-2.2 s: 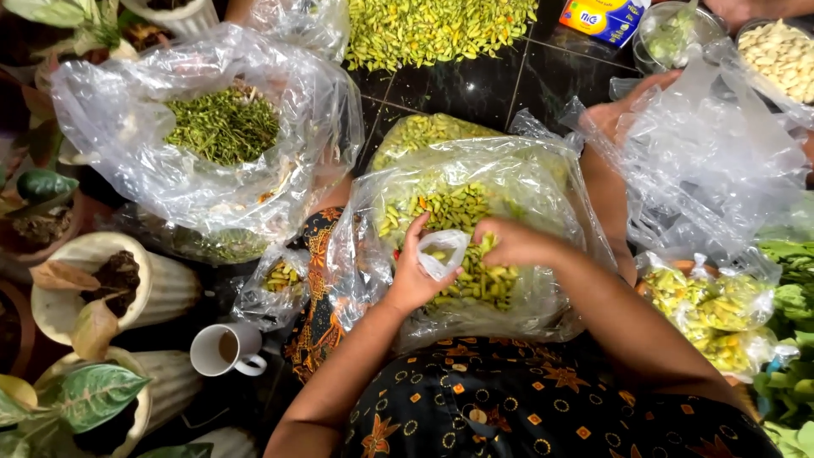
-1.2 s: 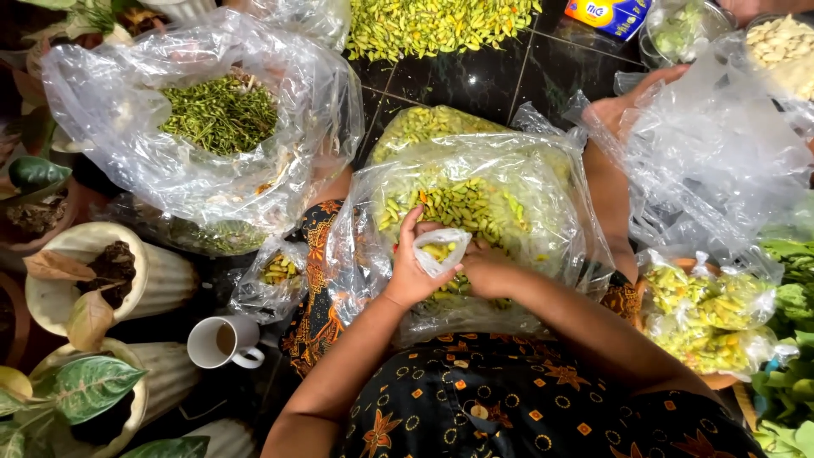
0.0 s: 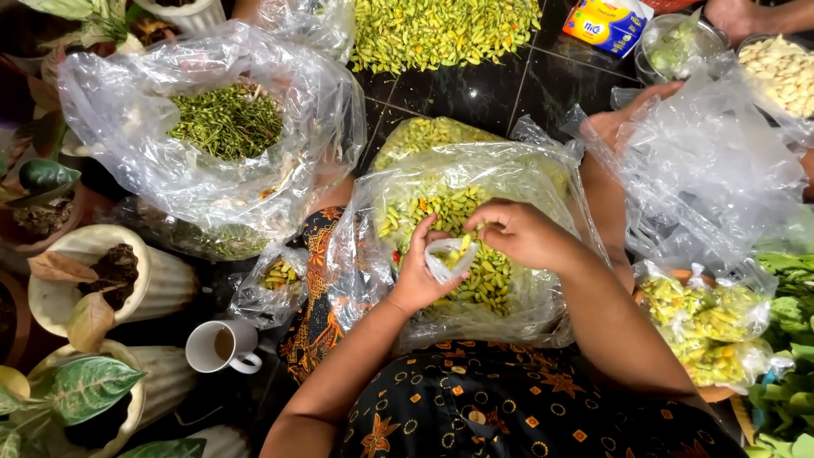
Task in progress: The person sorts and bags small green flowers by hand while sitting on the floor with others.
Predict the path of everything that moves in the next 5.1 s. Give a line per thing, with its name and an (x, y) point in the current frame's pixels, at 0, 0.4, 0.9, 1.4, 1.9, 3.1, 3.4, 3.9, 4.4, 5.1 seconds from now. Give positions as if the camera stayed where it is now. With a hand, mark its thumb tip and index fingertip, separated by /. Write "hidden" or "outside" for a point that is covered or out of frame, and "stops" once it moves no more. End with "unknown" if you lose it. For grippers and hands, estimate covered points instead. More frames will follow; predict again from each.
small clear plastic bag for green buds: (450, 258) (450, 259) (473, 253) (474, 274) (479, 265) (506, 267) (501, 269) (481, 288) (478, 267) (481, 292)
left hand: (467, 274)/(433, 215) (466, 272)/(437, 215) (471, 274)/(469, 247) (462, 272)/(459, 268) (484, 282)/(458, 230) (477, 276)/(479, 279) (494, 307)/(496, 284) (478, 272)/(478, 285) (458, 236)/(459, 233) (479, 265)/(492, 246)
right hand: (486, 231)/(469, 226) (465, 252)/(458, 236) (484, 250)/(487, 221) (482, 278)/(475, 249) (488, 273)/(494, 236) (559, 270)/(574, 211) (528, 271)/(523, 255) (507, 295)/(468, 273) (520, 287)/(509, 294) (498, 270)/(493, 262)

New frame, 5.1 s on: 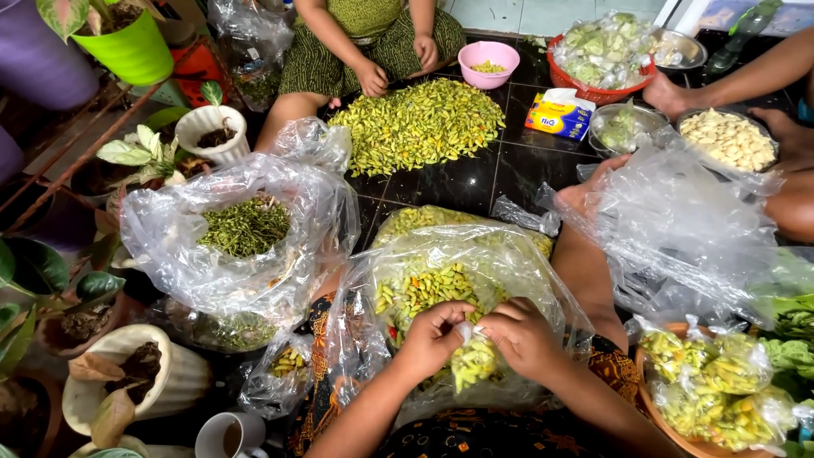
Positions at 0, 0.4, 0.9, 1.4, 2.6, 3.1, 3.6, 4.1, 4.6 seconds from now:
small clear plastic bag for green buds: (472, 356) (471, 314) (467, 329) (461, 345) (472, 347) (491, 353) (728, 310) (740, 355) (743, 358)
left hand: (468, 330)/(476, 310) (453, 330)/(462, 323) (462, 339)/(468, 328) (460, 344)/(466, 340) (484, 356)/(486, 330) (488, 363)/(488, 347) (468, 355)/(466, 329) (469, 351)/(471, 332) (466, 352)/(469, 337)
right hand: (484, 332)/(479, 326) (459, 337)/(462, 325) (473, 335)/(476, 324) (471, 336)/(466, 331) (480, 347)/(482, 344) (498, 348)/(502, 343) (772, 315)/(778, 304) (687, 358)/(704, 358) (633, 302)/(631, 298)

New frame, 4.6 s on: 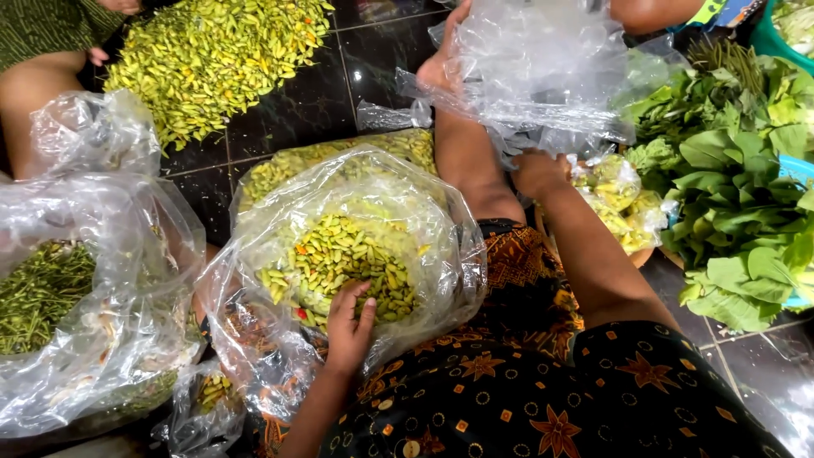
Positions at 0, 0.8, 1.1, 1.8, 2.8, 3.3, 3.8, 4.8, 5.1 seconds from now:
small clear plastic bag for green buds: hidden hidden hidden hidden (442, 131) (328, 319) (358, 298) (351, 289) (369, 296)
left hand: (371, 300)/(370, 283) (367, 299)/(371, 287) (368, 301)/(370, 290) (366, 300)/(369, 292) (357, 296)/(341, 268) (278, 294)/(276, 275) (370, 323)/(358, 300) (351, 315)/(354, 316) (373, 308)/(377, 306)
right hand: (513, 168)/(512, 163) (484, 136)/(480, 134) (467, 151)/(462, 144) (461, 148)/(476, 142) (448, 213)/(445, 205) (398, 334)/(396, 337) (355, 295)/(354, 293) (379, 290)/(384, 288) (380, 285)/(370, 289)

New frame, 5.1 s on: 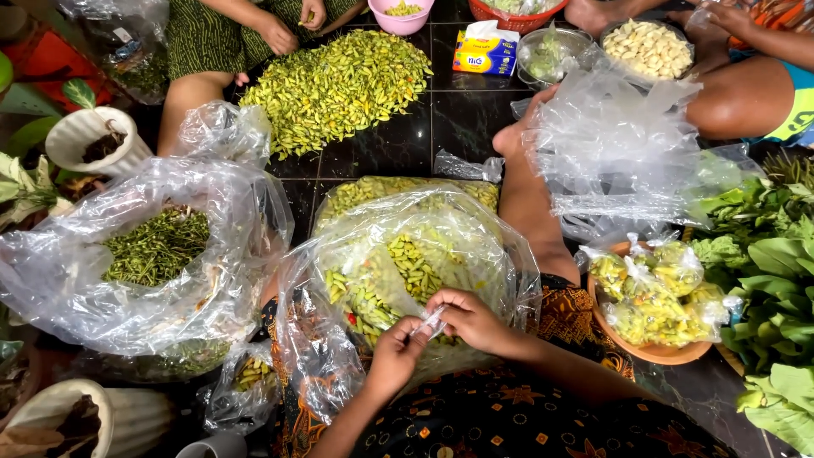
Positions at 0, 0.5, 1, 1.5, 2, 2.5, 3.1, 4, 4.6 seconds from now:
small clear plastic bag for green buds: (426, 321) (420, 320) (421, 318) (417, 319) (406, 324) (419, 321) (409, 323) (381, 324) (390, 310)
left hand: (427, 332)/(432, 331) (428, 335)/(422, 323) (428, 337)/(423, 326) (419, 335)/(417, 320) (397, 319)/(403, 312) (439, 351)/(415, 289) (419, 330)/(406, 278) (381, 311)/(373, 295) (394, 313)/(385, 285)
right hand: (438, 313)/(429, 314) (434, 308)/(429, 310) (437, 304)/(431, 308) (436, 308)/(438, 318) (420, 328)/(409, 330) (431, 325)/(423, 324) (418, 324)/(413, 327) (397, 321)/(385, 288) (406, 314)/(407, 294)

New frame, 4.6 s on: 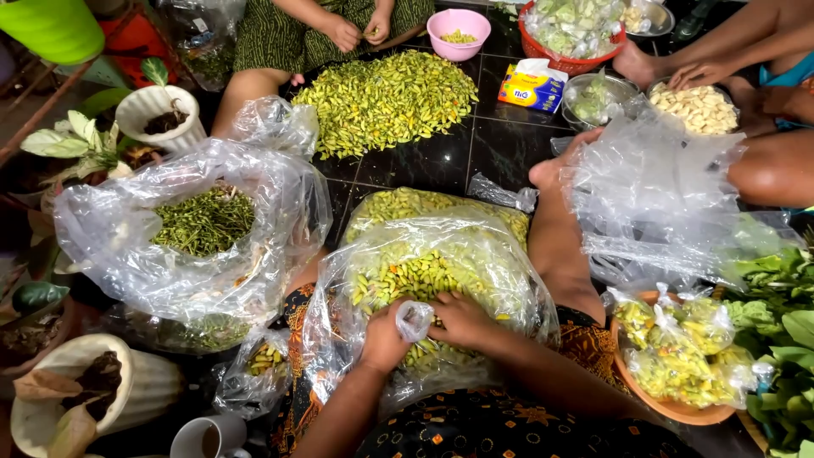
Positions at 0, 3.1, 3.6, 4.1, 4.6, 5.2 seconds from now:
small clear plastic bag for green buds: (413, 321) hidden hidden hidden hidden (426, 308)
right hand: (429, 327)/(431, 308) (717, 121)/(716, 91) (551, 172)/(602, 142) (543, 171)/(595, 139) (549, 171)/(605, 143) (548, 174)/(603, 139)

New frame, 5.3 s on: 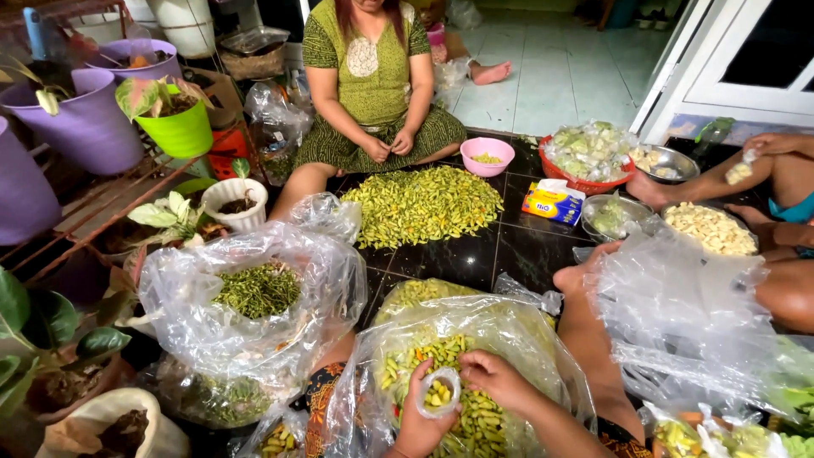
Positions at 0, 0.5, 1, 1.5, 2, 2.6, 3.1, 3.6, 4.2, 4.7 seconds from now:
small clear plastic bag for green buds: (439, 393) (436, 392) (440, 397) (438, 394) (460, 398) (452, 395) (444, 396) (432, 390) (431, 391) (443, 394)
left hand: (456, 411)/(432, 361) (456, 404)/(429, 362) (457, 412)/(436, 367) (456, 410)/(436, 366) (471, 417)/(458, 368) (465, 413)/(436, 359) (460, 416)/(431, 364) (446, 406)/(412, 361) (445, 407)/(413, 363) (457, 413)/(425, 368)
right hand: (561, 275)/(607, 245) (543, 279)/(567, 249) (524, 285)/(529, 259) (490, 369)/(481, 349) (462, 399)/(447, 385) (474, 355)/(467, 351) (469, 444)/(454, 421) (480, 448)/(452, 411) (485, 446)/(474, 437) (495, 384)/(479, 376)

